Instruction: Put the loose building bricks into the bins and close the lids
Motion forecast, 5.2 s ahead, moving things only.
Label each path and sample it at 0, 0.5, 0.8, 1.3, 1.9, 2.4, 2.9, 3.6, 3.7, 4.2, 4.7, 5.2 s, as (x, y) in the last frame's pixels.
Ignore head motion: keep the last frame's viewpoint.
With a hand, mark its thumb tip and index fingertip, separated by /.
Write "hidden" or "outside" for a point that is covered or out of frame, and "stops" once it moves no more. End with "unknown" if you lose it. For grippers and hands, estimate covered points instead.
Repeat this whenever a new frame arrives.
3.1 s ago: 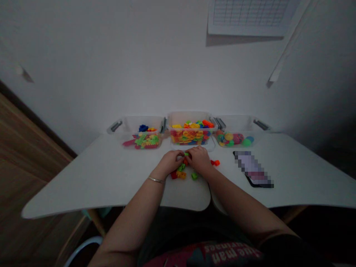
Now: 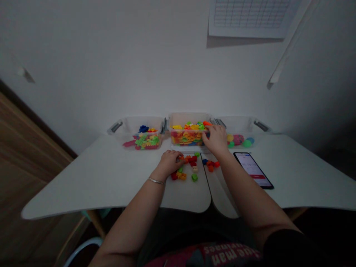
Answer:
lime green brick: (197, 155) (197, 155) (197, 155) (196, 155) (196, 152) (196, 149) (203, 127) hidden hidden hidden hidden hidden
lime green brick: hidden (180, 158) (180, 158) (180, 158) (180, 158) (179, 157) (178, 157) (179, 157) (179, 157) (184, 154) (187, 154) (190, 153)
left hand: (184, 161)/(182, 157) (184, 162)/(183, 158) (182, 161)/(183, 158) (183, 161)/(183, 158) (182, 161)/(183, 157) (182, 160)/(183, 156) (181, 159)/(182, 155) (182, 157)/(183, 154) (182, 157)/(184, 153) (183, 157)/(186, 152) stops
right hand: (204, 133)/(205, 128) (189, 155)/(186, 155) (189, 160)/(187, 158) (197, 157)/(194, 154) (197, 158)/(192, 157) (197, 150)/(194, 146) (206, 130)/(201, 129) (197, 146)/(194, 139) (194, 153)/(190, 148) (190, 159)/(187, 153) (189, 157)/(187, 150) (194, 154)/(192, 153)

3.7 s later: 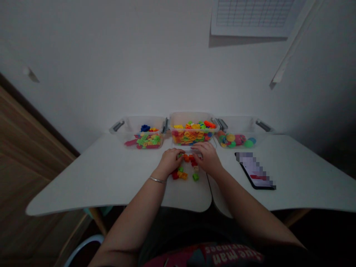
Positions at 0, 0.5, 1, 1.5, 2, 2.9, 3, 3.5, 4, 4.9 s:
lime green brick: (180, 156) (184, 154) (188, 154) (191, 153) (198, 138) hidden hidden hidden hidden hidden
right hand: (194, 153)/(191, 148) (191, 159)/(188, 153) (190, 157)/(188, 150) (194, 154)/(192, 153) (202, 139)/(199, 139) (199, 138)/(198, 127) (201, 141)/(197, 133) (192, 160)/(188, 157) (192, 160)/(190, 155) (193, 158)/(192, 156)

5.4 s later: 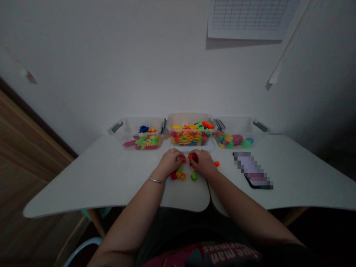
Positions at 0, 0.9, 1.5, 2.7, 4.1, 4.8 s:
orange brick: hidden (184, 155) (184, 152) (179, 151) (185, 155) (202, 132)
left hand: (181, 159)/(184, 158) (186, 157)/(187, 153) (183, 154)/(185, 151) (180, 153)/(180, 150) (186, 158)/(185, 150) (178, 153)/(179, 152)
right hand: (191, 159)/(190, 156) (189, 158)/(187, 153) (187, 161)/(187, 155) (199, 133)/(199, 132) (187, 159)/(183, 155) (202, 134)/(199, 132)

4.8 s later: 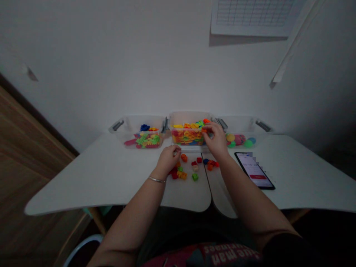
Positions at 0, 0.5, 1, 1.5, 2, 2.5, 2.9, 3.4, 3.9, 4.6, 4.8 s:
orange brick: (184, 158) (184, 158) (186, 158) (187, 159) (187, 158) (190, 155) (205, 133) (202, 125) hidden hidden hidden
yellow-orange brick: (184, 176) (184, 176) (184, 176) (184, 176) (184, 176) (184, 176) (184, 176) (184, 176) (184, 176) (186, 168) (187, 166)
red square brick: (175, 175) (175, 175) (175, 175) (175, 175) (175, 175) (175, 175) (175, 175) (175, 175) (175, 175) (173, 169) (175, 166)
lime green brick: (180, 169) (180, 169) (180, 169) (180, 169) (180, 169) (180, 169) (180, 169) (180, 169) (180, 169) (175, 159) (178, 154)
left hand: (180, 152)/(181, 151) (180, 153)/(181, 153) (182, 158)/(188, 155) (182, 159)/(186, 156) (183, 158)/(185, 156) (182, 156)/(184, 152) (181, 155)/(183, 151) (183, 157)/(185, 155) (181, 158)/(185, 151) (169, 142)/(173, 142) (174, 144)/(175, 140)
right hand: (205, 133)/(202, 130) (196, 130)/(196, 127) (195, 135)/(195, 129) (191, 151)/(190, 146) (188, 161)/(187, 158) (190, 157)/(187, 154) (205, 134)/(204, 132) (203, 124)/(201, 125) (198, 132)/(198, 123) (175, 176)/(174, 163) (177, 170)/(177, 160)

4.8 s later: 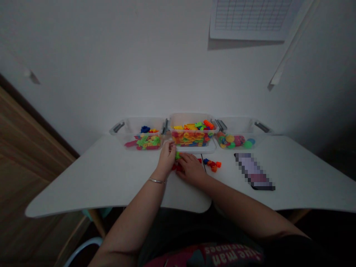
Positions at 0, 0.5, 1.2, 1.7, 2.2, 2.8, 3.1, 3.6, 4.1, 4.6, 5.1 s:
orange square brick: (214, 168) hidden hidden hidden (211, 159) (210, 157) (211, 138) (206, 128) hidden hidden hidden
bright orange brick: (219, 165) (219, 165) (214, 162) (212, 160) (212, 162) (211, 160) (211, 158) stops
left hand: (174, 146)/(175, 142) (176, 152)/(180, 147) (190, 167)/(197, 161) (186, 160)/(190, 154) (185, 159)/(188, 154) (186, 161)/(191, 155) (186, 162)/(190, 159) (186, 162)/(190, 160) (187, 161)/(190, 159) (186, 160)/(189, 156) (186, 160)/(188, 156)
right hand: (177, 171)/(177, 162) (186, 166)/(185, 151) (201, 158)/(199, 154) (208, 160)/(208, 154) (211, 163)/(208, 159) (208, 157)/(206, 153) (210, 140)/(213, 135) (207, 130)/(208, 127) (202, 138)/(203, 130) (210, 147)/(209, 142) (211, 156)/(211, 157)

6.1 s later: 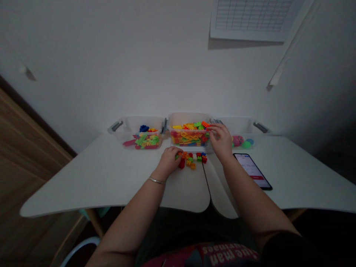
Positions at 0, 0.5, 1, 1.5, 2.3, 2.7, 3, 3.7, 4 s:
blue brick: (203, 154) (203, 154) (203, 154) (203, 154) (205, 155) (201, 151) (188, 158) (184, 153) (178, 151)
red brick: (204, 159) (204, 159) (204, 159) (204, 159) (208, 159) (205, 156) (203, 156) (197, 156) (213, 132)
left hand: (180, 156)/(182, 153) (181, 157)/(183, 153) (182, 157)/(185, 153) (182, 157)/(185, 154) (183, 157)/(185, 154) (189, 158)/(191, 152) (194, 163)/(195, 153) (188, 157)/(189, 152) (183, 152)/(182, 148)
right hand: (212, 131)/(207, 129) (204, 134)/(205, 130) (205, 138)/(207, 129) (208, 152)/(206, 152) (207, 160)/(204, 155) (201, 156)/(200, 152) (192, 164)/(188, 158) (195, 158)/(194, 155) (209, 134)/(210, 129)

